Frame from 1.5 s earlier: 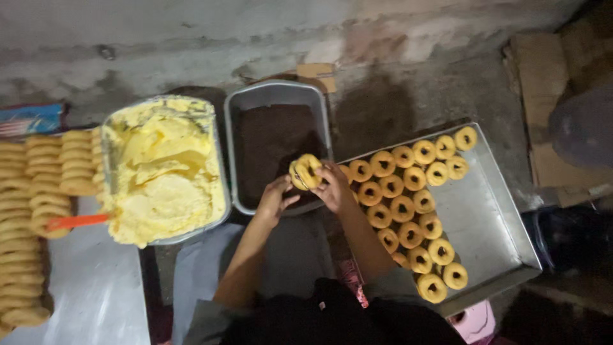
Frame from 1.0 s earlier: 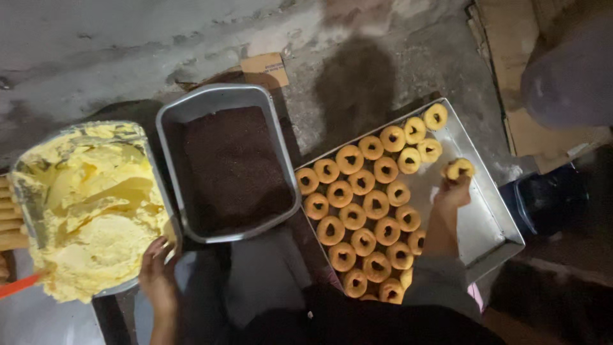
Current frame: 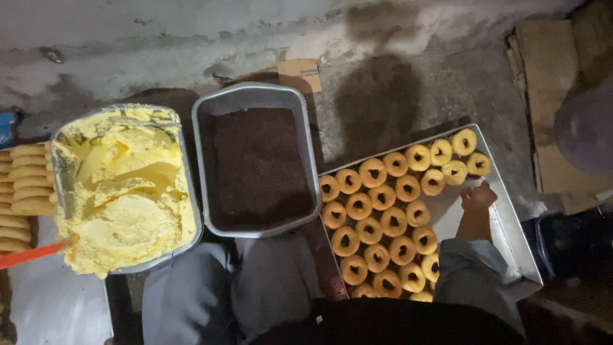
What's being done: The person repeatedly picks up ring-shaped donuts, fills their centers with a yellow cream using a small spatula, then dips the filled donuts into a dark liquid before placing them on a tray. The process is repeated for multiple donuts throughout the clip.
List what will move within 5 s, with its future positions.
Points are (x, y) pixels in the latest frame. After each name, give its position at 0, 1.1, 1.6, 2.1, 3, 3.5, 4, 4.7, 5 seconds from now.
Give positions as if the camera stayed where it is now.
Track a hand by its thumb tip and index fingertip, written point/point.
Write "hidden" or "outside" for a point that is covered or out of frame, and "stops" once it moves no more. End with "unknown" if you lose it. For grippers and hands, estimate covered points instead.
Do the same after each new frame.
ring donut: hidden hidden hidden hidden (41, 322) (38, 327) (95, 322) outside (0, 232)
ring donut: hidden hidden hidden hidden (79, 311) (66, 312) (113, 308) (89, 269) (89, 260)
left hand: (115, 306)/(109, 306) outside outside outside (77, 312)/(46, 323) (71, 302)/(63, 311) (100, 307)/(117, 297) (65, 270)/(84, 254) (64, 271)/(81, 254)
right hand: (481, 169)/(478, 171) (333, 232)/(337, 225) (260, 262)/(260, 253) (227, 255)/(229, 246) (225, 265)/(227, 257) (215, 276)/(213, 271) (148, 284)/(149, 276) (83, 266)/(71, 264) (88, 230)/(70, 226)

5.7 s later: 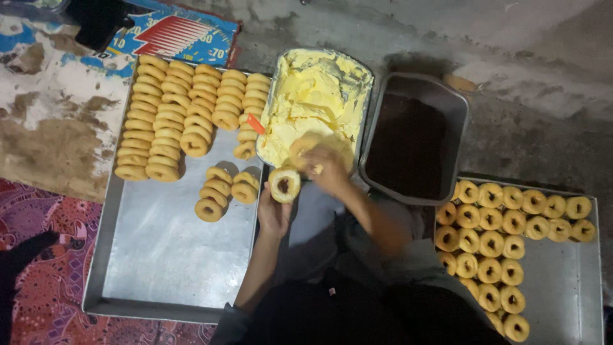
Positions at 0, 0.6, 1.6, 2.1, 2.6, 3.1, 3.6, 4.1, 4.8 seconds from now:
ring donut: (306, 149) (329, 185) (408, 172) (568, 276) (538, 265) (537, 260) stops
ring donut: (284, 185) (328, 196) (423, 179) hidden hidden hidden hidden hidden hidden
ring donut: (243, 192) (243, 192) (243, 192) (243, 192) (235, 193) (258, 199) (280, 204) (281, 194) (287, 192)
ring donut: (209, 209) (209, 209) (209, 209) (209, 209) (209, 209) (261, 194) (294, 182) (313, 146) (314, 155)
left hand: (265, 183)/(280, 175) (317, 192)/(328, 186) (414, 171)/(423, 171) (281, 207)/(280, 206) (259, 193)/(231, 185) (267, 194)/(256, 193) (262, 196)/(272, 192) (263, 194)/(276, 186) (273, 195)/(282, 183)
right hand: (306, 170)/(301, 163) (353, 194)/(351, 186) (447, 175)/(458, 165) (598, 270)/(591, 263) (571, 251)/(553, 241) (352, 200)/(352, 187) (298, 198)/(293, 186) (303, 171)/(296, 165) (312, 173)/(301, 168)

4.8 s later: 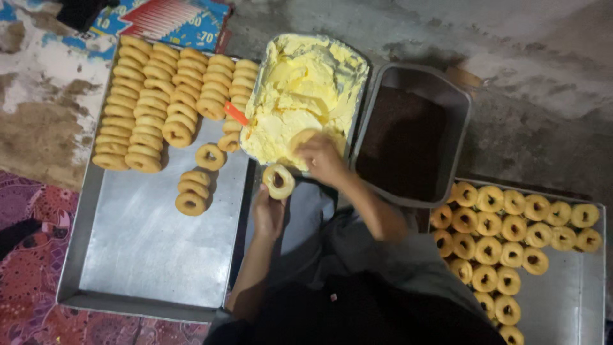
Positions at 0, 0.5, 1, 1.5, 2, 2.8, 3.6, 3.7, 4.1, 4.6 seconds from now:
ring donut: (278, 181) (396, 146) (415, 160) hidden hidden hidden hidden hidden hidden hidden
ring donut: (305, 143) (406, 159) (420, 151) (496, 201) (548, 295) (532, 278) stops
ring donut: (191, 203) (191, 203) (191, 203) (191, 203) (191, 203) (211, 211) (261, 177) (259, 176) (266, 175) (271, 173)
ring donut: (193, 189) (193, 189) (193, 189) (193, 189) (193, 189) (221, 208) (289, 129) (282, 139) (295, 135) (284, 178)
left hand: (263, 184)/(273, 172) (387, 156)/(382, 153) (396, 151)/(407, 150) (386, 164)/(386, 150) (214, 218)/(205, 215) (205, 210)/(195, 211) (237, 174)/(255, 166) (235, 174)/(255, 164) (245, 170)/(260, 161) (260, 175)/(274, 164)
right hand: (303, 161)/(292, 156) (415, 164)/(413, 159) (431, 167)/(437, 157) (494, 219)/(505, 207) (563, 286)/(557, 287) (378, 202)/(379, 190) (288, 140)/(283, 129) (279, 152)/(274, 141) (290, 150)/(282, 138) (291, 192)/(280, 178)

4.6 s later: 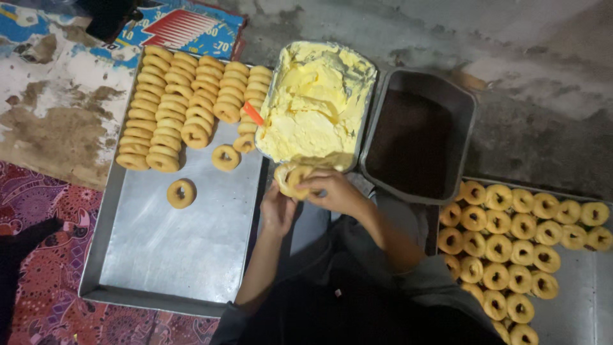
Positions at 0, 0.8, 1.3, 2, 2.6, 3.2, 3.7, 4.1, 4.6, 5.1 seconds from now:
ring donut: (285, 179) (416, 167) (424, 166) hidden hidden hidden hidden hidden hidden hidden
ring donut: (301, 181) (430, 163) (432, 158) (579, 245) (593, 274) (572, 269) stops
ring donut: (225, 158) (225, 158) (225, 158) (225, 158) (225, 158) (214, 152) (240, 174) (295, 239) (274, 209) (272, 191)
ring donut: hidden hidden hidden hidden hidden (243, 142) (264, 175) (289, 200) (273, 202) (273, 180)
left hand: (276, 180)/(289, 170) (399, 170)/(399, 166) (397, 163)/(408, 160) (392, 164)/(399, 163) (273, 211)/(272, 208) (236, 148)/(214, 142) (263, 180)/(249, 169) (296, 226)/(297, 198) (261, 197)/(281, 185) (256, 184)/(274, 178)
right hand: (306, 196)/(296, 183) (429, 166)/(431, 161) (435, 171)/(439, 159) (584, 251)/(581, 246) (609, 264)/outside (488, 208)/(508, 206) (353, 200)/(355, 187) (315, 194)/(310, 183) (284, 221)/(282, 197) (289, 182)/(285, 175)

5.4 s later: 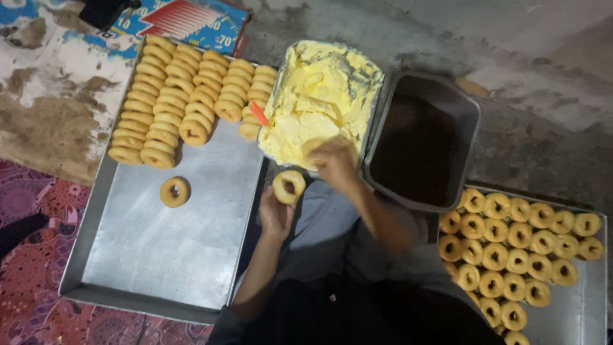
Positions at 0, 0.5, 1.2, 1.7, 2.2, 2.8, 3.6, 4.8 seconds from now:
ring donut: (288, 186) (293, 189) (436, 143) (440, 168) hidden hidden hidden hidden
ring donut: (317, 149) (293, 180) (431, 170) (435, 159) (577, 267) outside (597, 276) (597, 276)
ring donut: (174, 192) (174, 192) (174, 192) (174, 192) (174, 192) (174, 192) (174, 192) (276, 186)
ring donut: hidden hidden hidden hidden hidden hidden (207, 127) (306, 147)
ring donut: hidden hidden hidden hidden hidden hidden (191, 127) (186, 172)
left hand: (268, 185)/(284, 177) (275, 182)/(292, 174) (424, 151)/(422, 148) (422, 164)/(434, 162) (410, 172)/(413, 158) (213, 229)/(204, 228) (212, 132)/(197, 129) (252, 181)/(269, 177)
right hand: (308, 169)/(302, 164) (313, 187)/(309, 179) (446, 175)/(445, 174) (466, 175)/(476, 163) (606, 279)/(599, 265) outside (558, 252)/(573, 253) (300, 167)/(298, 155)

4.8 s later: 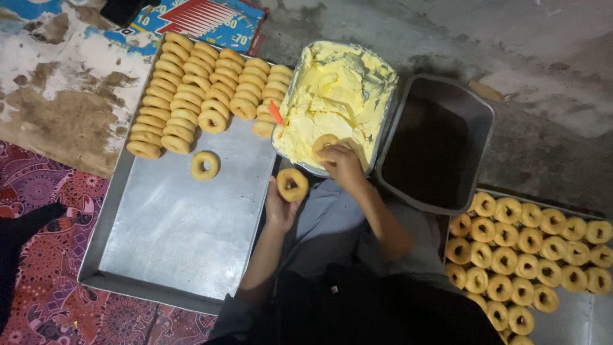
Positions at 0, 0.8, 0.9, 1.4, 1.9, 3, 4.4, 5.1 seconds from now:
ring donut: (292, 184) (296, 180) (301, 182) (423, 173) (421, 179) hidden hidden hidden
ring donut: (327, 148) (347, 144) (336, 163) (499, 178) (515, 176) (593, 337) (554, 324) (554, 324)
ring donut: (204, 166) (204, 166) (204, 166) (204, 166) (204, 166) (204, 166) (296, 194) (293, 180)
ring donut: hidden hidden hidden hidden hidden hidden (311, 181) (303, 168)
left hand: (270, 178)/(288, 175) (285, 183)/(296, 173) (296, 181)/(307, 172) (424, 180)/(425, 173) (426, 176)/(437, 174) (209, 203)/(199, 202) (284, 181)/(295, 180) (280, 171)/(296, 163)
right hand: (319, 167)/(318, 154) (326, 166)/(323, 155) (333, 174)/(330, 161) (466, 188)/(465, 186) (465, 187)/(480, 177) outside (314, 187)/(318, 168) (316, 173)/(309, 162)

